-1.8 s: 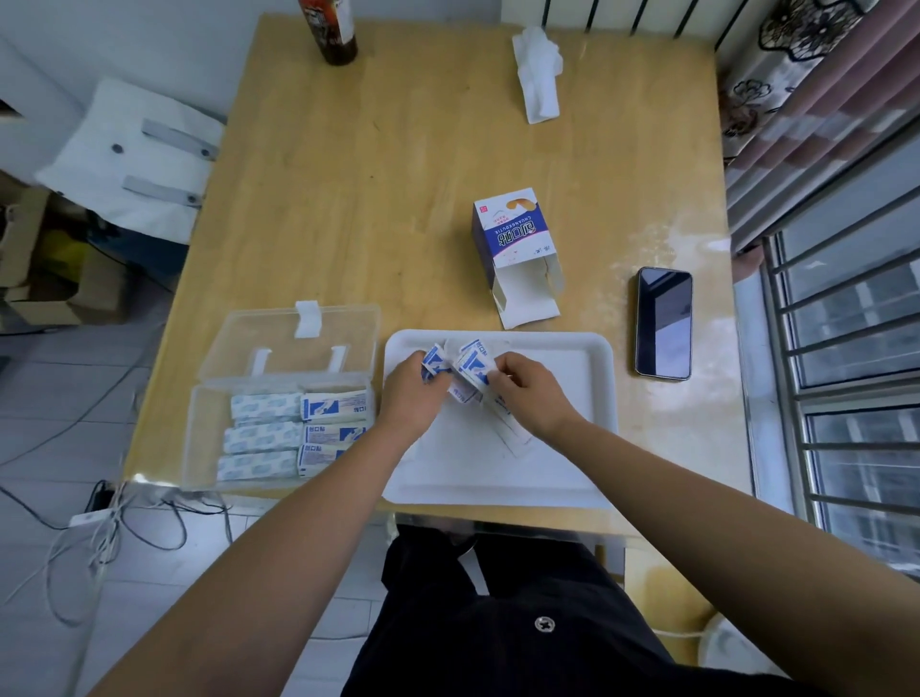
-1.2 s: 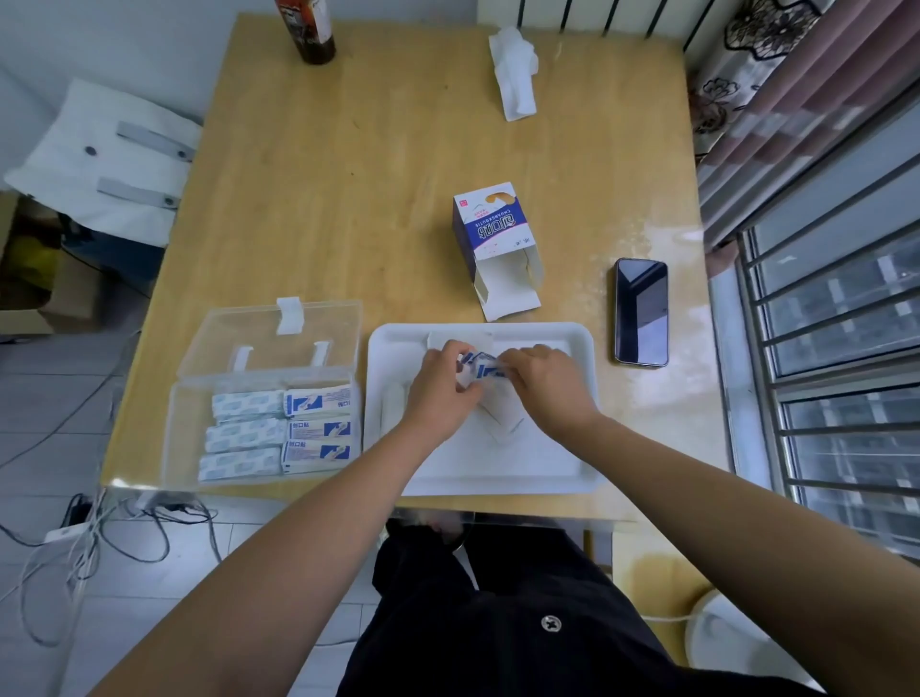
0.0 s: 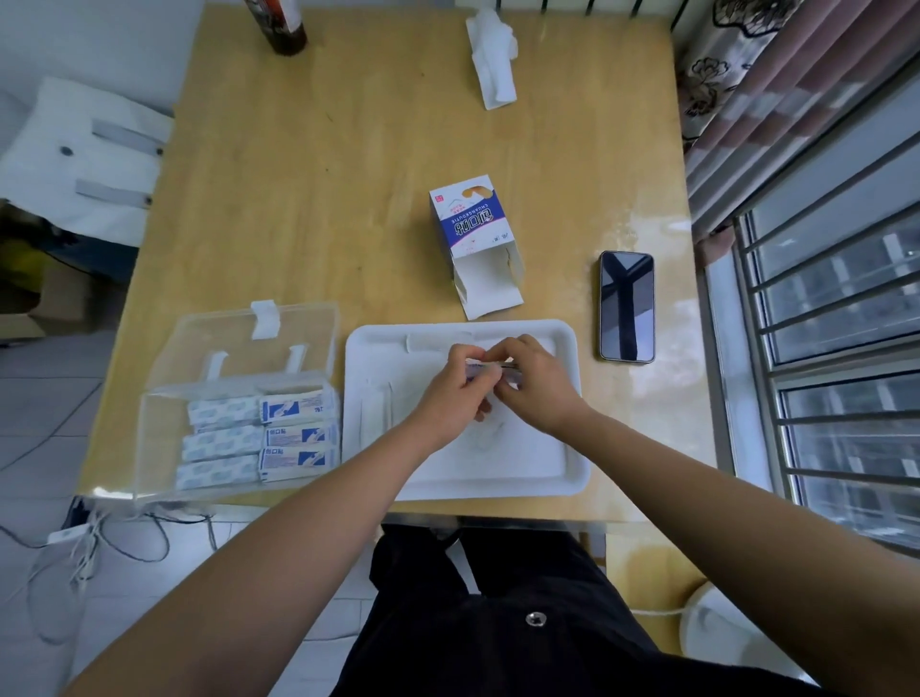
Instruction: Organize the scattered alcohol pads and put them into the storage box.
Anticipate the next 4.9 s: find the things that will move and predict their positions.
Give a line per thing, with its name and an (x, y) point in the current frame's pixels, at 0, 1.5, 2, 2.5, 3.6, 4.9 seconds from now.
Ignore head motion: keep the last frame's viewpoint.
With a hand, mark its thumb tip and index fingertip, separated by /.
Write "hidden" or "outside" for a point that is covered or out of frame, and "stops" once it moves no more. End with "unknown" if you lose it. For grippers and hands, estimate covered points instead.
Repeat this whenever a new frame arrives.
bunch of blue and white pads: (489, 369) (300, 433) (311, 428) (295, 433) stops
bunch of blue and white pads: (489, 428) (489, 428) (489, 428) (465, 401) (448, 406) (424, 423)
left hand: (491, 364)/(487, 360) (251, 434)/(256, 427) (273, 422)/(267, 412) (370, 395)/(375, 390) (440, 387)/(445, 389) (425, 406)/(440, 413)
right hand: (495, 377)/(486, 362) (331, 420)/(338, 402) (331, 422)/(337, 406) (459, 404)/(486, 393) (461, 411)/(461, 405) (485, 398)/(484, 382)

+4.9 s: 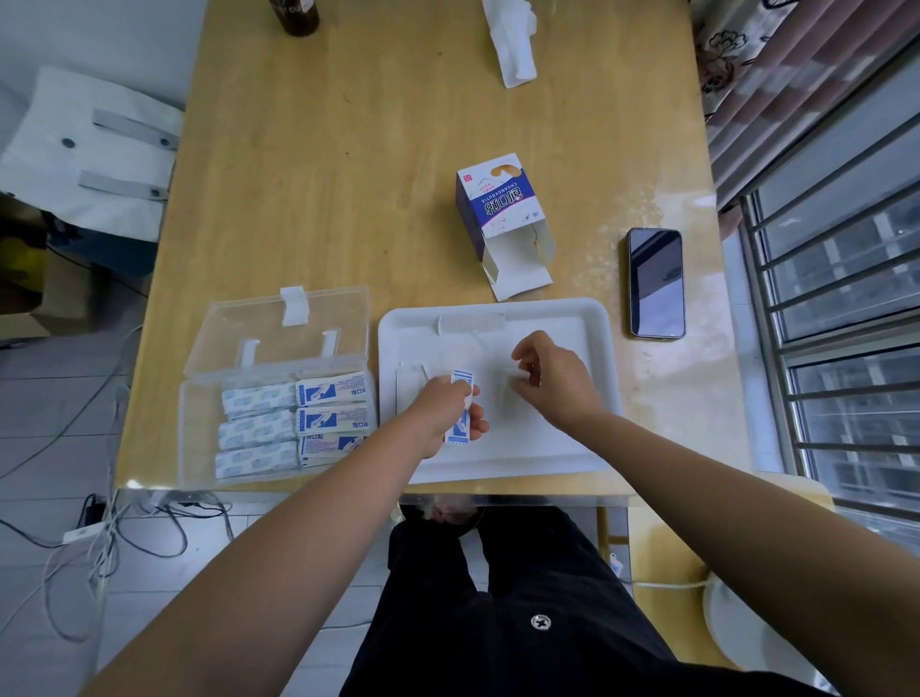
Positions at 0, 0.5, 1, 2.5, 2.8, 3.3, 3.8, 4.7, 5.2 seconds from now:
bunch of blue and white pads: (460, 405) (465, 380) (470, 368) (337, 404) (328, 426) (340, 418) stops
bunch of pale patterned pads: (411, 385) (411, 385) (411, 385) hidden hidden hidden hidden (409, 395) (431, 363)
left hand: (462, 387)/(476, 394) (470, 375)/(482, 364) (470, 363)/(485, 357) (310, 399)/(314, 403) (304, 434)/(293, 452) (312, 433)/(298, 424) (316, 436)/(294, 429) (362, 415)/(362, 421) (349, 375)/(359, 380)
right hand: (520, 378)/(520, 362) (480, 398)/(483, 392) (490, 391)/(501, 392) (364, 399)/(375, 396) (369, 404)/(373, 397) (375, 402)/(365, 400) (391, 377)/(383, 380) (409, 421)/(415, 363) (421, 386)/(418, 355)

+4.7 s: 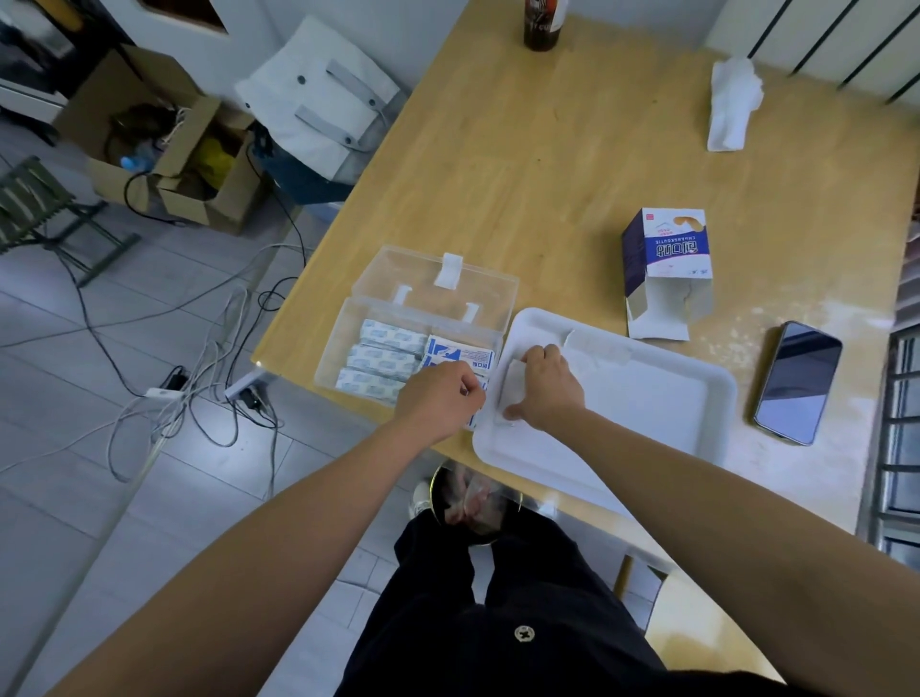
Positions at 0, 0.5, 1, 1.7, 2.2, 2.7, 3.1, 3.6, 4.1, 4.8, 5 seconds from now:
bunch of pale patterned pads: (513, 388) (554, 367) (590, 402) (585, 389) (543, 404) (530, 407) (522, 405) (533, 385) (552, 383) (551, 371) (552, 356)
small stack of blue and white pads: hidden hidden hidden (587, 379) (610, 428) hidden hidden hidden (614, 436) stops
single blue and white pad: hidden hidden hidden hidden (586, 364) (586, 364) (586, 364) (579, 372) (625, 373) (622, 417) (622, 417)
left hand: (480, 385)/(476, 391) (492, 346)/(497, 353) (578, 386)/(598, 387) (580, 384)/(589, 374) (535, 406)/(559, 403) (521, 412)/(542, 406) (528, 406)/(537, 404) (546, 395)/(537, 400) (545, 376)/(568, 381) (551, 376)/(562, 369) (552, 365)/(555, 353)
right hand: (506, 410)/(530, 362) (537, 383)/(545, 355) (578, 400)/(582, 390) (602, 389)/(605, 402) (632, 424)/(646, 432) (565, 396)/(569, 366) (563, 395)/(570, 384) (561, 404)/(567, 379) (616, 377)/(604, 385) (626, 365)/(636, 368) (616, 361)/(618, 363)

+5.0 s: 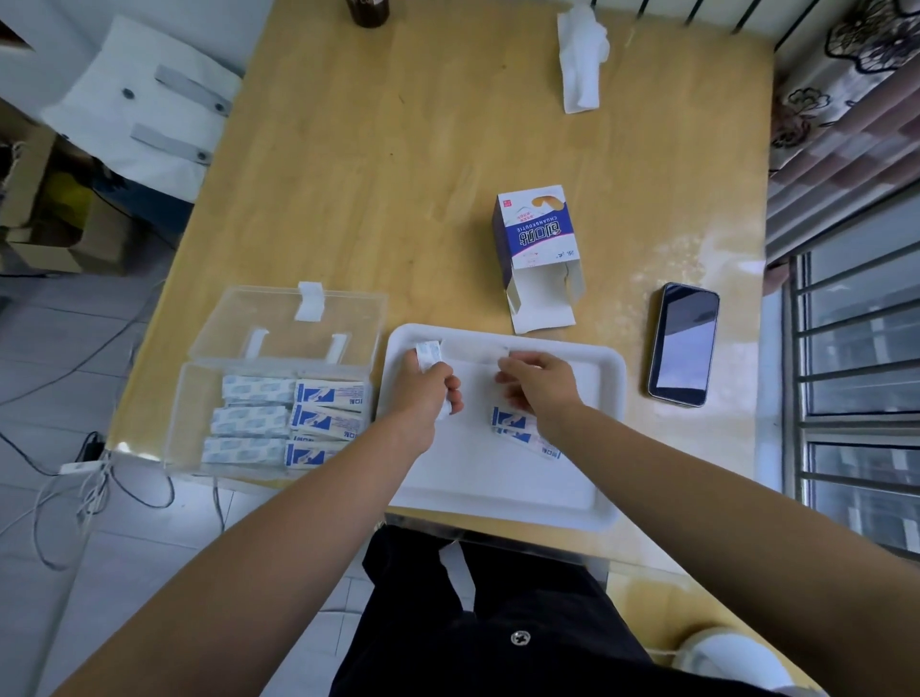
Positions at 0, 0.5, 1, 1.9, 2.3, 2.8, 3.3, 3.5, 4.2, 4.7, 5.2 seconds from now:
bunch of pale patterned pads: (434, 374) (440, 381) (446, 386) (472, 397) (482, 385) (515, 381) (558, 402) (559, 398) (531, 413) (491, 423) (394, 397)
single blue and white pad: (480, 351) (472, 362) (499, 403) (473, 397) (479, 386) (505, 399) (540, 419) (541, 420) (528, 404) stops
left hand: (441, 379)/(442, 366) (451, 357)/(455, 367) (471, 390)/(465, 398) (458, 407)/(462, 385) (467, 386)/(458, 389) (499, 391)/(505, 388) (520, 412)/(520, 416) (518, 416)/(515, 421) (492, 416)/(490, 414) (478, 395)/(473, 417) (376, 384)/(377, 374)
right hand: (503, 363)/(506, 364) (503, 374)/(487, 370) (507, 404)/(506, 401) (508, 402)/(500, 392) (503, 393)/(506, 398) (525, 397)/(528, 409) (560, 424)/(563, 434) (559, 422)/(566, 427) (531, 446)/(545, 451) (502, 460)/(515, 451) (414, 394)/(418, 410)

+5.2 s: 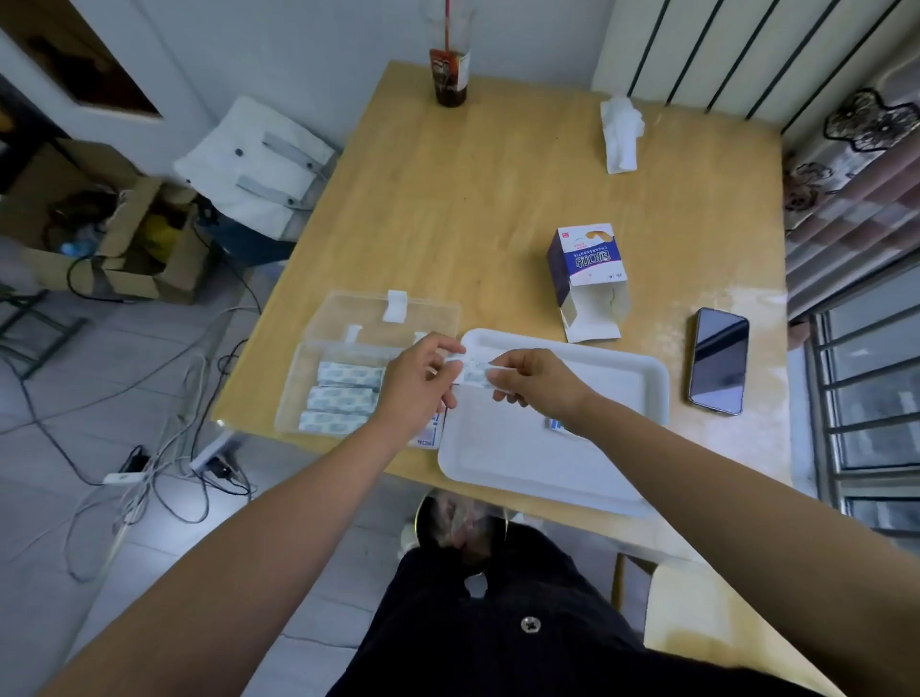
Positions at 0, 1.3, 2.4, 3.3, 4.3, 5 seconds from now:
bunch of pale patterned pads: (476, 372) (338, 385) (334, 401) stops
small stack of blue and white pads: (556, 424) (556, 424) (580, 413) (572, 429) (573, 419) (477, 366)
left hand: (461, 362)/(461, 354) (292, 385)/(285, 378) (565, 422)/(563, 400) (555, 426)/(559, 413) (552, 418)/(557, 414) (456, 357)/(459, 360)
right hand: (490, 373)/(492, 388) (370, 385)/(366, 381) (589, 429)/(602, 410) (587, 429)/(585, 411) (588, 421)/(587, 419) (493, 369)/(491, 379)

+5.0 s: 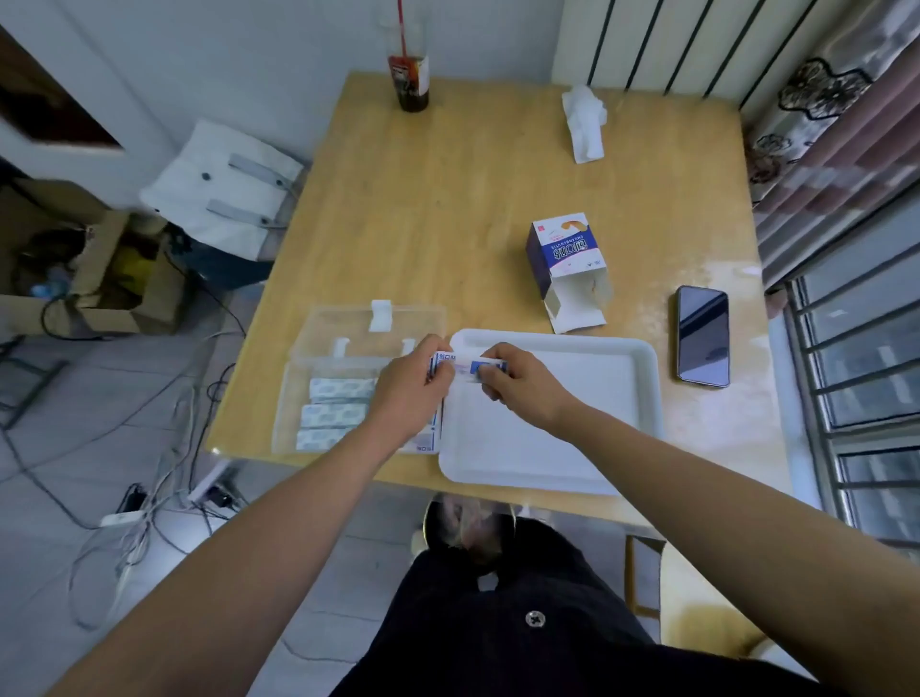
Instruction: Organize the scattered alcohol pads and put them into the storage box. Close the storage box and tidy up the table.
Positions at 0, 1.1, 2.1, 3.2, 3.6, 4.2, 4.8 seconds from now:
clear plastic storage box: (361, 387) (361, 387) (359, 388) (351, 392) (354, 374) (353, 326) (351, 325)
small stack of blue and white pads: (469, 366) (401, 383) (396, 390) hidden hidden hidden hidden
left hand: (447, 360)/(450, 362) (383, 377)/(378, 375) (219, 355)/(288, 377) (333, 403)/(343, 440) (348, 391)/(341, 400) (365, 365)/(350, 362) (495, 341)/(482, 330)
right hand: (485, 368)/(484, 378) (443, 376)/(446, 376) (453, 348)/(427, 325) (387, 412)/(430, 366) (387, 390)/(422, 354) (400, 343)/(424, 326) (538, 307)/(531, 304)

